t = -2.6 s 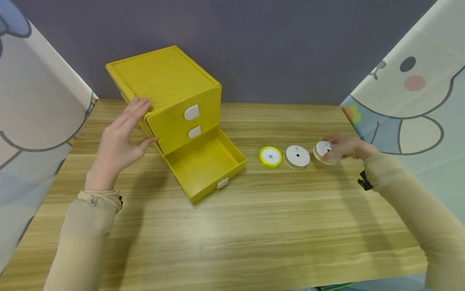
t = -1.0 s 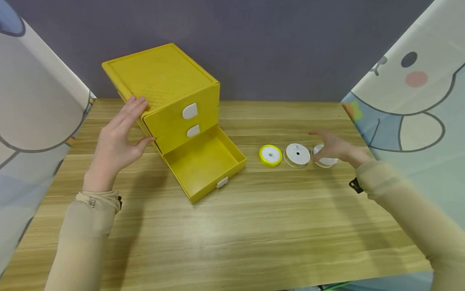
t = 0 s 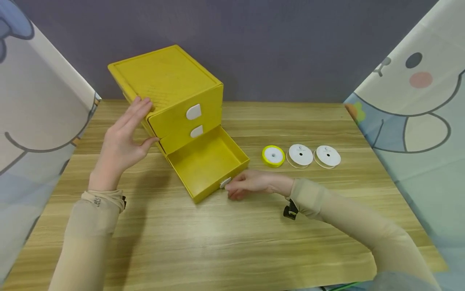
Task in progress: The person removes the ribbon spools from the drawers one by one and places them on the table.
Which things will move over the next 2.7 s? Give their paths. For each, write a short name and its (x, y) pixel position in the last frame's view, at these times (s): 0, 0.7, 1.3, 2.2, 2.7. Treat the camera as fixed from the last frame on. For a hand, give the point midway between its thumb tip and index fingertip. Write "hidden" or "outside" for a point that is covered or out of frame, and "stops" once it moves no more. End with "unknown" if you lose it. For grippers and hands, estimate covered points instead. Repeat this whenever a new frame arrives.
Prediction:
yellow drawer with white handle: (207, 163) (206, 162) (203, 158) (195, 149) (194, 147)
right hand: (226, 194) (219, 187) (210, 174) (195, 154) (192, 151)

